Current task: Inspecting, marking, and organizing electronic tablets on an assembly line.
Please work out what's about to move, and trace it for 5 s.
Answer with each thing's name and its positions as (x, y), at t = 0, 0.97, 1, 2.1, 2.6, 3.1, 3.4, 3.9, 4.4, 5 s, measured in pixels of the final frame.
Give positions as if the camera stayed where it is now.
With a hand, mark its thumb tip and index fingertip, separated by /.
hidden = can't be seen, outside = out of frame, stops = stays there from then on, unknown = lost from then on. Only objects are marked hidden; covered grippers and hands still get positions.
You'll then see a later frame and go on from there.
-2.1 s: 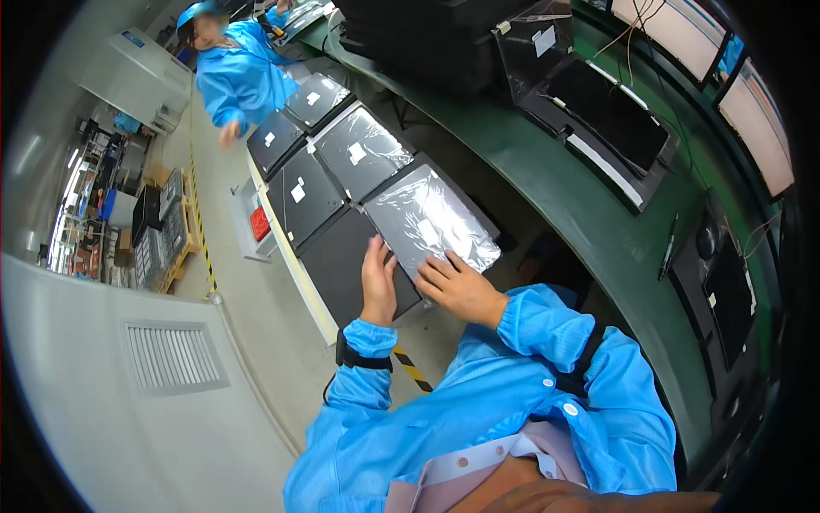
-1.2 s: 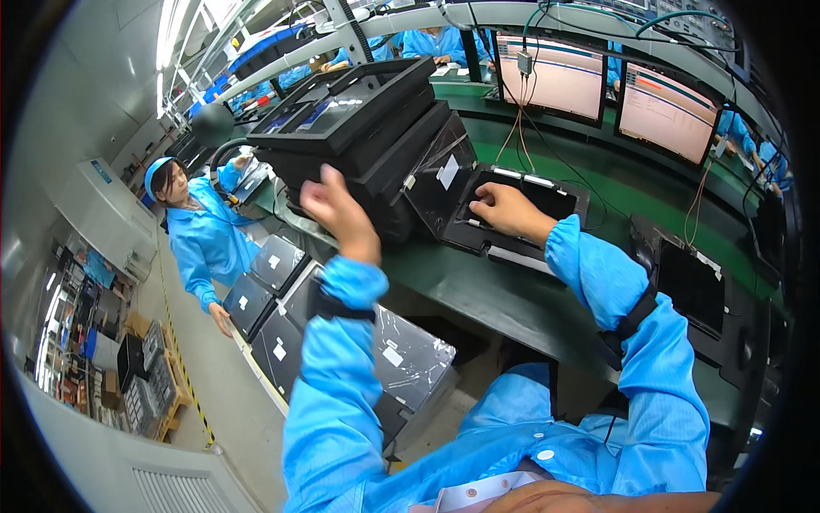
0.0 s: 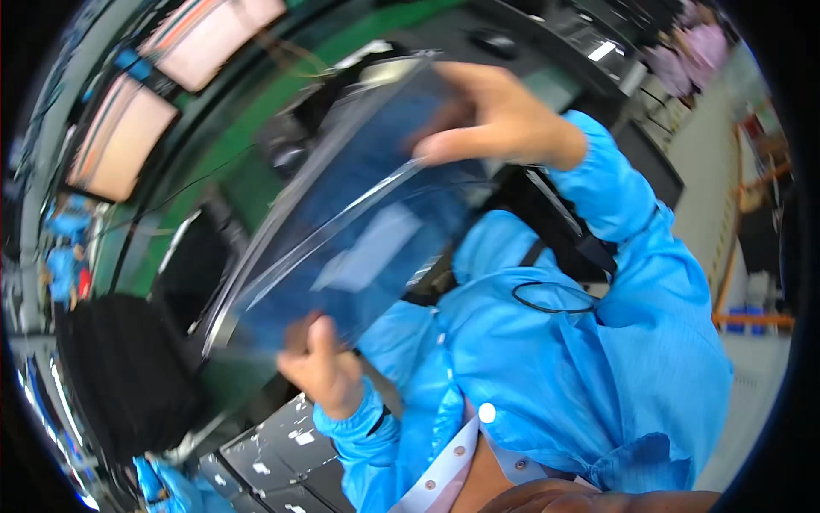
film-wrapped tablet: (352, 224) (624, 211) (624, 211) (627, 208) (635, 202) (637, 198) (657, 164) (642, 163) (664, 147) hidden
left hand: (318, 315)/(306, 289) (594, 237)/(594, 204) (594, 237)/(594, 205) (588, 239)/(592, 204) (589, 239)/(594, 195) (593, 217)/(587, 175) (597, 234)/(595, 210) (595, 246)/(596, 208) (529, 214)/(520, 191) (418, 129)/(387, 107)
right hand: (452, 170)/(407, 95) (657, 233)/(654, 245) (658, 230)/(654, 241) (620, 205)/(631, 198) (635, 199)/(644, 191) (646, 188)/(652, 190) (670, 150)/(668, 145) (650, 160)/(655, 143) (542, 130)/(535, 111) (434, 61)/(429, 56)

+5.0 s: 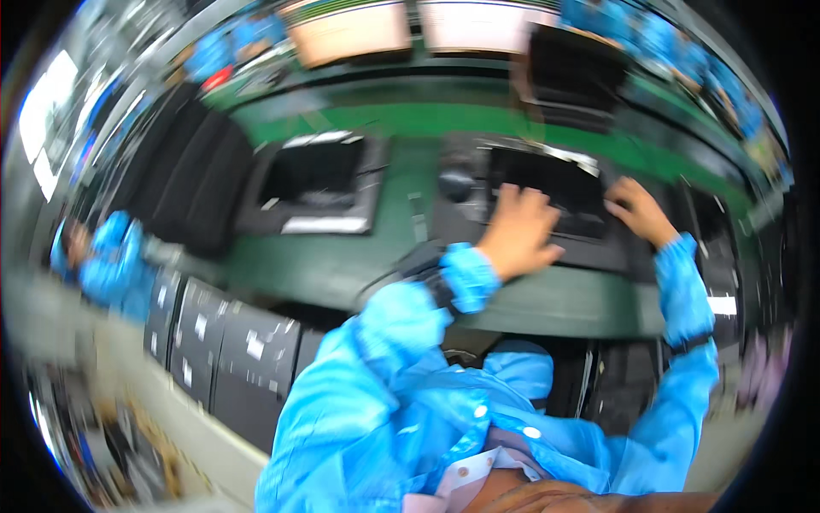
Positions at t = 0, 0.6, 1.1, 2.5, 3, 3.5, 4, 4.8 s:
film-wrapped tablet: (260, 346) (260, 346) (260, 346) (260, 346) (260, 346) (260, 346) (194, 328) hidden
film-wrapped tablet: (547, 190) (556, 182) (243, 416) (258, 406) (258, 407) (258, 407) (191, 394) hidden
black foam tray: (254, 378) (254, 378) (254, 378) (254, 378) (254, 378) (255, 379) (191, 363) hidden
black pen: (418, 221) (418, 221) (419, 221) (266, 316) (245, 386) (304, 306) (223, 302) (383, 226)
left hand: (556, 251)/(552, 214) (518, 249)/(510, 230) (222, 425)/(225, 418) (245, 434)/(230, 422) (246, 433)/(233, 422) (252, 425)/(231, 424) (184, 410)/(168, 405) (341, 322)/(346, 315)
right hand: (612, 210)/(612, 203) (640, 185)/(633, 159) (412, 233)/(411, 213) (245, 330)/(245, 325) (232, 397)/(234, 395) (281, 319)/(287, 302) (212, 313)/(216, 294) (478, 282)/(479, 264)

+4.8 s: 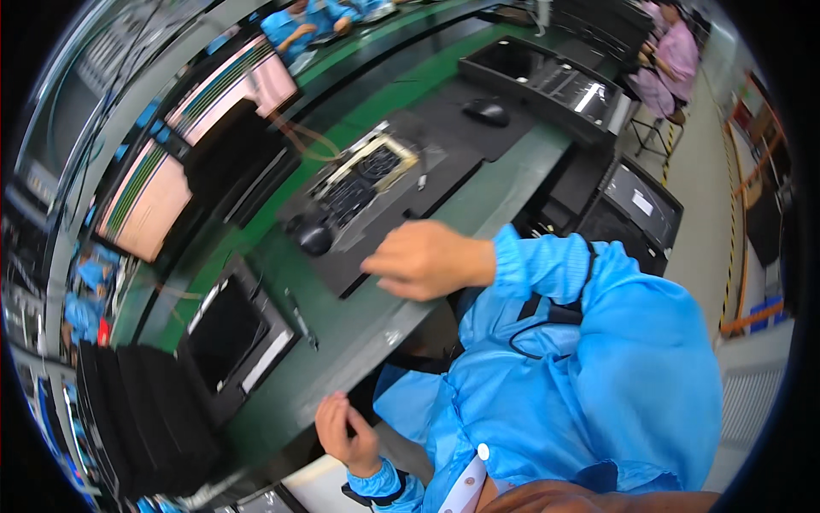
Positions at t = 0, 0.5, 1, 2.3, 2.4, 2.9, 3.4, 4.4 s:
film-wrapped tablet: (506, 59) (506, 59) (505, 59) (384, 263) (349, 279) (330, 294) (324, 296) (369, 202)
black USB cable: (422, 164) (422, 164) (422, 164) (422, 164) (422, 164) (422, 164) (399, 224) hidden
left hand: (346, 408)/(343, 399) (402, 293)/(403, 285) (393, 297)/(395, 291) (395, 295)/(387, 274) (365, 310)/(357, 292) (347, 326)/(336, 309) (332, 332)/(333, 313) (390, 212)/(396, 199)
right hand: (392, 280)/(378, 269) (574, 97)/(575, 92) (525, 51)/(530, 60) (474, 119)/(471, 94) (476, 122)/(471, 98) (472, 115)/(465, 98) (402, 233)/(390, 227) (454, 173)/(433, 152)

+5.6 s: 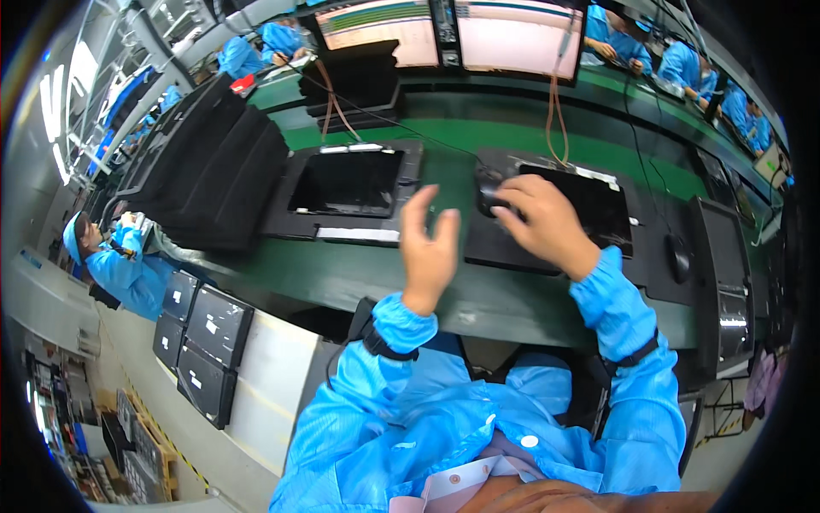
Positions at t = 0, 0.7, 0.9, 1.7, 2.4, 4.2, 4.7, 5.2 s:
film-wrapped tablet: (346, 182) (340, 179) (331, 194) (528, 317) stops
film-wrapped tablet: (733, 323) (733, 323) (733, 323) (733, 323) (733, 323) (677, 275) (323, 299) (342, 338)
black USB cable: (420, 177) (394, 157) (426, 177) (426, 177) (426, 177) hidden (424, 172) (371, 207)
left hand: (450, 213)/(433, 191) (326, 191)/(327, 188) (305, 227)/(312, 215) (536, 354)/(548, 374) (441, 335)/(442, 334) (565, 370)/(570, 283) (309, 329)/(307, 305) (329, 361)/(331, 349)
right hand: (505, 215)/(505, 198) (381, 184)/(392, 167) (411, 217)/(409, 163) (621, 255)/(622, 246) (474, 204)/(484, 174) (696, 141)/(685, 155) (418, 176)/(435, 188) (378, 223)/(381, 224)

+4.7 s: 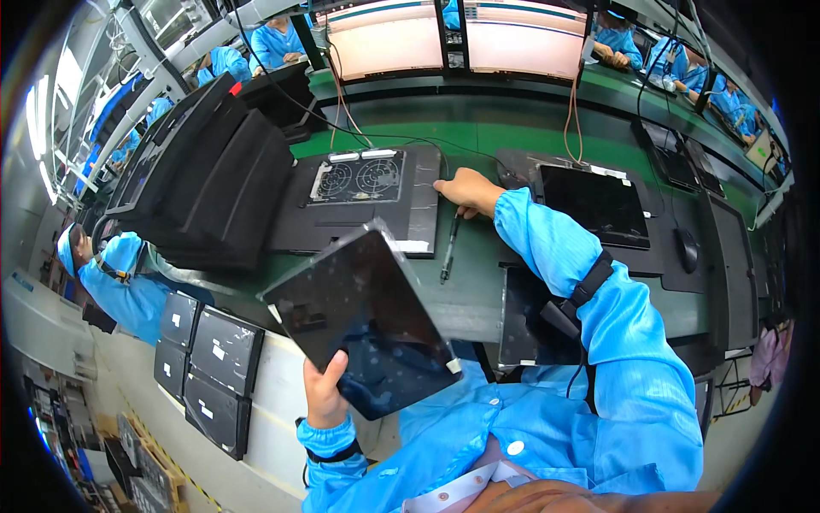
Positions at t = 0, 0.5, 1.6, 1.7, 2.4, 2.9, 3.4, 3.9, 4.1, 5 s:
film-wrapped tablet: (538, 321) (538, 321) (538, 321) (538, 321) (538, 321) (538, 321) (538, 321) (538, 321) (541, 319) (552, 312)
film-wrapped tablet: (363, 321) (382, 359) (410, 374) (410, 372) (365, 191) (366, 190) (360, 187) stops
black foam tray: (732, 276) (732, 276) (732, 276) (732, 276) (732, 276) (732, 276) (732, 276) (717, 222) (461, 281) (304, 420)
black USB cable: (443, 177) (409, 217) (430, 290) (428, 287) (453, 172) (453, 172) (453, 172) hidden hidden hidden
left hand: (344, 352)/(336, 326) (363, 383)/(363, 370) (392, 391)/(392, 378) (392, 390)/(392, 377) (313, 205)/(286, 193) (341, 226)/(313, 204) (326, 224)/(303, 200) (427, 350)/(428, 331) (449, 468)/(453, 388) (331, 439)/(347, 431)
right hand: (437, 182)/(453, 193) (417, 234)/(416, 235) (426, 339)/(423, 321) (427, 346)/(423, 323) (414, 173)/(410, 176) (413, 227)/(431, 190) (615, 215)/(623, 198) (717, 315)/(728, 304) (584, 361)/(575, 364) (575, 349)/(553, 314)

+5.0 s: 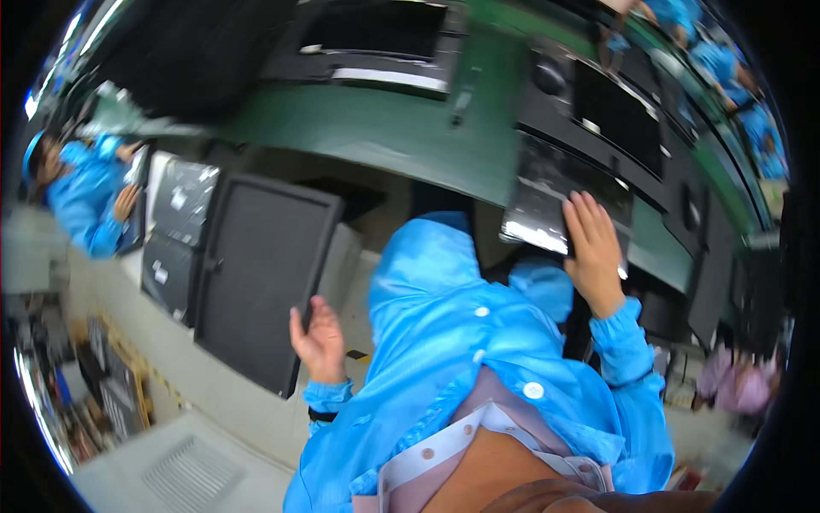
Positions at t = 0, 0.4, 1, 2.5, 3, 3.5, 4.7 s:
film-wrapped tablet: (564, 203) (484, 173) (248, 233) hidden (354, 229) hidden hidden
black foam tray: (266, 282) (250, 280) (234, 283) hidden (340, 230) hidden hidden
black foam sheet: hidden hidden hidden (683, 399) (672, 323) hidden hidden
foam pad with two tablets: (728, 129) (728, 129) (728, 129) (728, 129) (728, 129) (728, 129) (751, 220)
left hand: (293, 309)/(312, 300) (284, 308)/(302, 294) (283, 308)/(303, 290) (572, 221)/(587, 210) (556, 191)/(564, 179) (523, 6)/(498, 2) outside
right hand: (580, 250)/(570, 200) (538, 206)/(539, 161) (268, 213)/(258, 192) (657, 377)/(682, 371) (665, 338)/(681, 351) (718, 148)/(715, 148) (734, 286)/(728, 281)

